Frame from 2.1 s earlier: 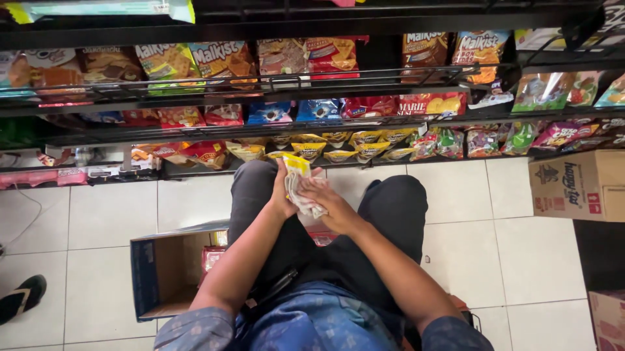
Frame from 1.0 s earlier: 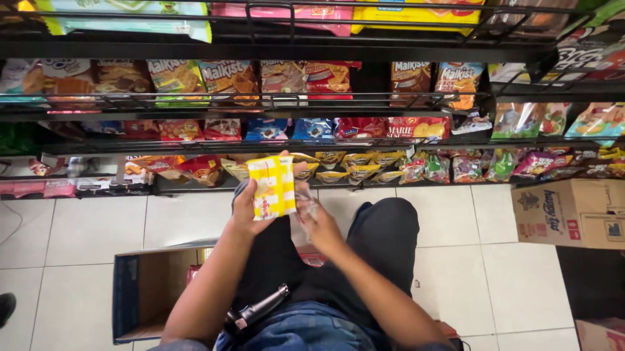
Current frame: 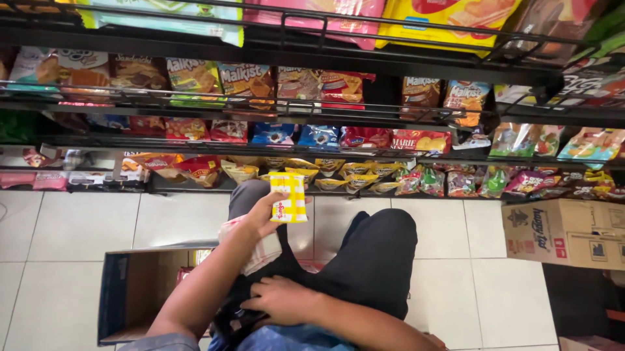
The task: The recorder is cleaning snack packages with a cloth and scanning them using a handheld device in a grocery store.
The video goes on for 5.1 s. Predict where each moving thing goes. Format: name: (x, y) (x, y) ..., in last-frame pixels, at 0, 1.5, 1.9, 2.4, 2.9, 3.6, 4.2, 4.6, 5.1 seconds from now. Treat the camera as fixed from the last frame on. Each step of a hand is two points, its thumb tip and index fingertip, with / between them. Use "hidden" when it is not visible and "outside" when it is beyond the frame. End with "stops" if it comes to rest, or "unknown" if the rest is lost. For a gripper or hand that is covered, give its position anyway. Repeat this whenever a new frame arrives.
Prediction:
yellow checkered Tango wafer pack: (287, 197) (314, 197) (314, 199) (320, 201) (319, 204) (312, 207) (308, 209) (312, 209) (309, 201)
black handheld barcode scanner: (240, 318) (345, 223) (343, 226) (351, 222) (353, 219) (342, 222) (337, 225) (346, 223) (329, 226)
left hand: (287, 195)/(299, 183) (309, 201)/(304, 190) (305, 198)/(303, 193) (303, 196)/(303, 194) (304, 197)/(310, 192) (298, 191)/(302, 194) (295, 190)/(299, 193) (304, 197)/(302, 198) (302, 192)/(301, 197)
right hand: (259, 330)/(243, 309) (332, 236)/(334, 216) (331, 239)/(333, 225) (338, 236)/(341, 226) (340, 233)/(344, 222) (334, 237)/(339, 224) (332, 238)/(337, 223) (342, 234)/(354, 219) (331, 232)/(336, 222)

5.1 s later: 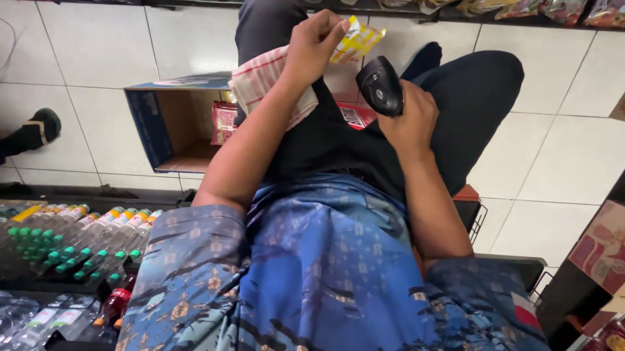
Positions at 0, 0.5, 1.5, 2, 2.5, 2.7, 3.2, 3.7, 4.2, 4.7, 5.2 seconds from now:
yellow checkered Tango wafer pack: (355, 40) (355, 44) (355, 54) (356, 61) (340, 84) (321, 98) (342, 107) (529, 3) hidden hidden hidden
black handheld barcode scanner: (381, 87) (382, 86) (263, 183) (287, 178) stops
left hand: (347, 22)/(343, 32) (349, 26)/(343, 35) (321, 17)/(327, 23) (325, 28)/(328, 27) (335, 36)/(341, 31) (347, 62)/(359, 56) (359, 72)/(369, 67) (457, 48)/outside unknown
right hand: (382, 95)/(393, 81) (379, 94)/(394, 82) (286, 186)/(262, 170) (407, 100)/(405, 104) (382, 87)/(411, 37) (363, 101)/(394, 45) (371, 104)/(369, 90) (558, 40)/outside unknown

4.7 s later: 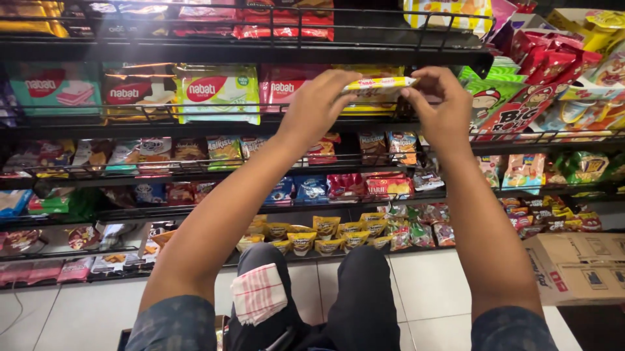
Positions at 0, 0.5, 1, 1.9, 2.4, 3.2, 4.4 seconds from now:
yellow checkered Tango wafer pack: (379, 86) (378, 87) (370, 89) (431, 106) (486, 5) (457, 9) hidden
left hand: (356, 96)/(359, 73) (355, 89)/(358, 66) (346, 85)/(335, 69) (337, 113)/(338, 99) (426, 15)/outside (432, 1)/outside (350, 257)/(359, 248)
right hand: (406, 88)/(418, 75) (402, 85)/(411, 78) (396, 83)/(409, 89) (468, 100)/(475, 103) (537, 6)/(543, 1) (493, 4)/(497, 0) (423, 204)/(421, 211)

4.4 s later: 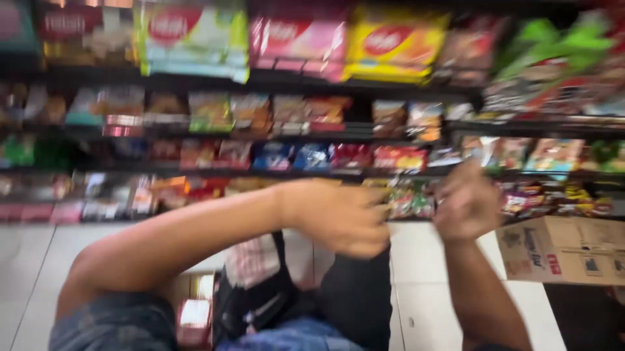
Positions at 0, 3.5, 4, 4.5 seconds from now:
white cloth with red stripes: (252, 260) (207, 259) (194, 257) (168, 245)
right hand: (462, 187)/(456, 194) (225, 260)/(226, 238) (223, 255)/(224, 233) (242, 257)/(242, 227)

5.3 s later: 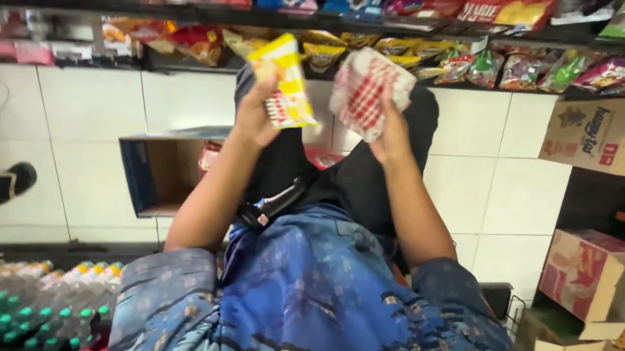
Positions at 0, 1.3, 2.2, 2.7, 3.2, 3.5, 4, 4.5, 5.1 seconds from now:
yellow checkered Tango wafer pack: (283, 83) (332, 102) (322, 102) (322, 130) (321, 107) (316, 101) (309, 97) (323, 158) (328, 151)
white cloth with red stripes: (369, 93) (346, 118) (389, 95) (344, 112) (337, 137) (338, 133) (351, 108) (315, 94) (351, 88)
left hand: (266, 76)/(283, 66) (321, 83)/(346, 91) (293, 66)/(345, 75) (319, 83)/(345, 93) (296, 69)/(329, 73) (290, 65)/(327, 62) (279, 67)/(315, 62) (325, 139)/(343, 149) (327, 134)/(352, 147)
right hand: (385, 92)/(370, 81) (354, 138)/(335, 112) (391, 103)/(392, 87) (343, 137)/(334, 103) (351, 141)/(347, 121) (348, 137)/(349, 120) (354, 115)/(354, 113) (335, 113)/(327, 89) (349, 104)/(369, 86)

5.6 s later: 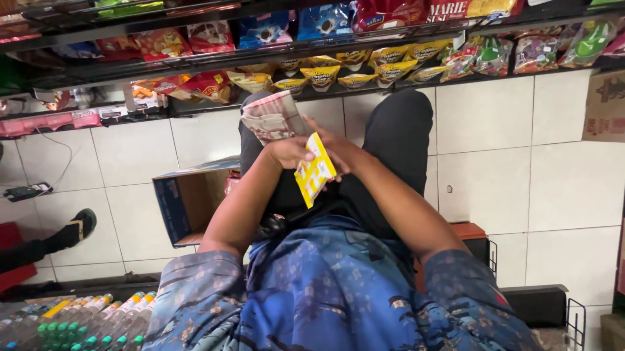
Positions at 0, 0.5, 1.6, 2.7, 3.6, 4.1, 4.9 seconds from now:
yellow checkered Tango wafer pack: (314, 170) (326, 125) (332, 109) (345, 97) (329, 98) (338, 113) (414, 59)
left hand: (309, 160)/(334, 169) (313, 108)/(330, 104) (325, 126)/(331, 105) (326, 116)/(329, 112) (305, 116)/(318, 91) (309, 121)/(326, 101) (301, 94)/(318, 76)
right hand: (312, 150)/(306, 120) (342, 114)/(339, 110) (347, 108)/(348, 108) (358, 103)/(363, 98) (358, 121)/(365, 78) (348, 114)/(354, 88) (425, 73)/(438, 51)

